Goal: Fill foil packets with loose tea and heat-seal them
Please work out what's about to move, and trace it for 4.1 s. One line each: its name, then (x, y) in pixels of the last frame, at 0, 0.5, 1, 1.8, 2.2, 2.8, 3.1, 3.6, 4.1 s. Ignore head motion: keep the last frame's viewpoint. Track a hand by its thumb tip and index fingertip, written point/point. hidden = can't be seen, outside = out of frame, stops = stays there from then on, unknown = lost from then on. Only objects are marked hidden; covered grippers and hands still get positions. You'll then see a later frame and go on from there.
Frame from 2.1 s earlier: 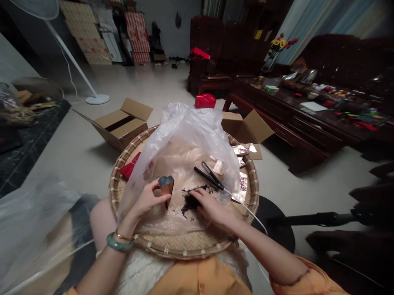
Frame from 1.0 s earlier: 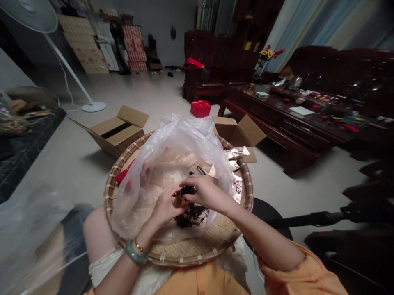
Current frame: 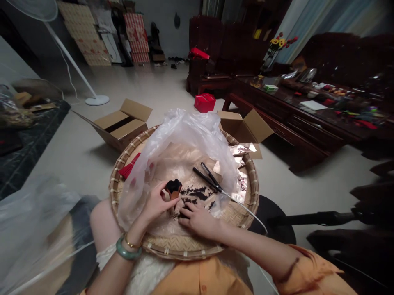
copper foil tea packet: (174, 193) (184, 202) (185, 200) (172, 191) (176, 193) (189, 198) (190, 202) (192, 206) (191, 208)
pile of loose dark tea leaves: (195, 199) (201, 210) (201, 210) (196, 211) (195, 203) (205, 215) stops
left hand: (178, 198)/(174, 187) (185, 206)/(186, 194) (189, 203)/(186, 190) (178, 197)/(174, 184) (181, 199)/(179, 185) (190, 204)/(190, 185) (192, 205)/(194, 186) (199, 216)/(196, 209) (191, 190)/(192, 192)
right hand: (184, 226)/(181, 221) (205, 199)/(201, 200) (203, 187)/(198, 188) (193, 202)/(190, 203) (202, 220)/(199, 222) (202, 190)/(192, 184) (192, 194)/(188, 189) (189, 179)/(197, 185) (192, 177)/(196, 184)

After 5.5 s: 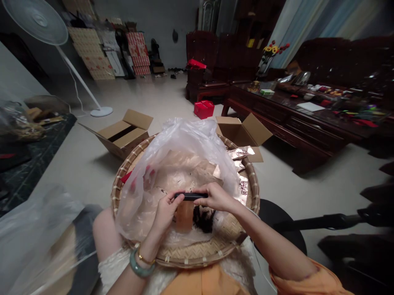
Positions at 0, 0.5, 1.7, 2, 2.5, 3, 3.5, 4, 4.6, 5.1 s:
copper foil tea packet: (184, 214) (181, 214) (178, 215) (179, 219) (178, 215) (177, 212) (194, 214) (215, 185) (234, 159) (234, 159)
black handheld heat sealer: (193, 197) (191, 196) (192, 192) (192, 191) (190, 194) (198, 195) (199, 191) (199, 191) (204, 197) (231, 173)
left hand: (186, 196)/(185, 192) (186, 193)/(184, 191) (191, 202)/(190, 198) (193, 206)/(189, 207) (190, 199)/(189, 194) (182, 189)/(184, 192) (187, 192)/(192, 196) (126, 178)/(117, 169) (167, 192)/(168, 182) (190, 182)/(184, 172)
right hand: (194, 204)/(190, 198) (192, 203)/(188, 196) (193, 201)/(188, 191) (194, 198)/(190, 193) (192, 200)/(188, 194) (192, 195)/(192, 188) (201, 190)/(201, 198) unknown

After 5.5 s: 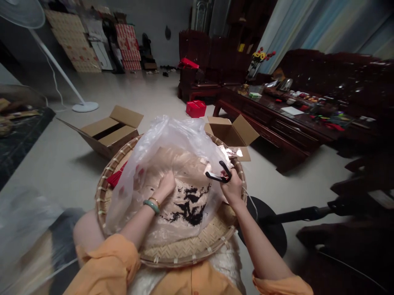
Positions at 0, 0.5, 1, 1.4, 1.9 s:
black handheld heat sealer: (222, 174) (228, 183) (228, 182) (189, 196) (185, 197)
pile of loose dark tea leaves: (190, 208) (188, 211) (192, 213) (193, 218) (192, 221)
left hand: (173, 178)/(174, 178) (179, 184)/(180, 179) (181, 207)/(185, 201) (181, 220)/(190, 211) (179, 213)/(190, 204)
right hand: (224, 177)/(223, 174) (227, 181)/(228, 178) (228, 183)/(232, 183) (197, 206)/(193, 201) (196, 208)/(190, 201)

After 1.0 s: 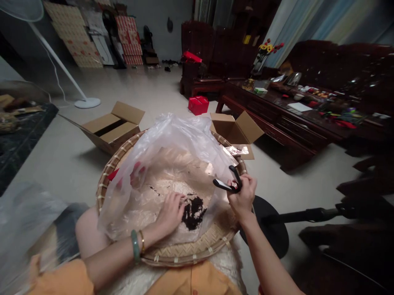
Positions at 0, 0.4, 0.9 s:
black handheld heat sealer: (230, 182) (190, 195) (186, 196)
left hand: (182, 205)/(186, 199) (182, 219)/(191, 209) (180, 211)/(191, 202)
right hand: (231, 182)/(234, 182) (198, 205)/(194, 199) (197, 207)/(191, 200)

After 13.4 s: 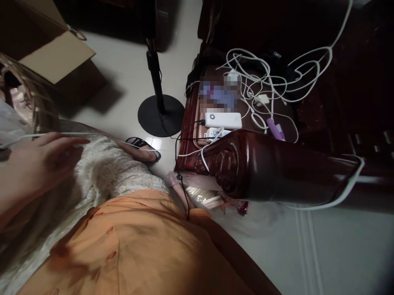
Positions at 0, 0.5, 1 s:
stack of empty gold foil packets: (204, 197) (201, 201) (197, 205)
left hand: (81, 149)/(84, 141) (63, 156)/(69, 147) (42, 170)/(58, 160)

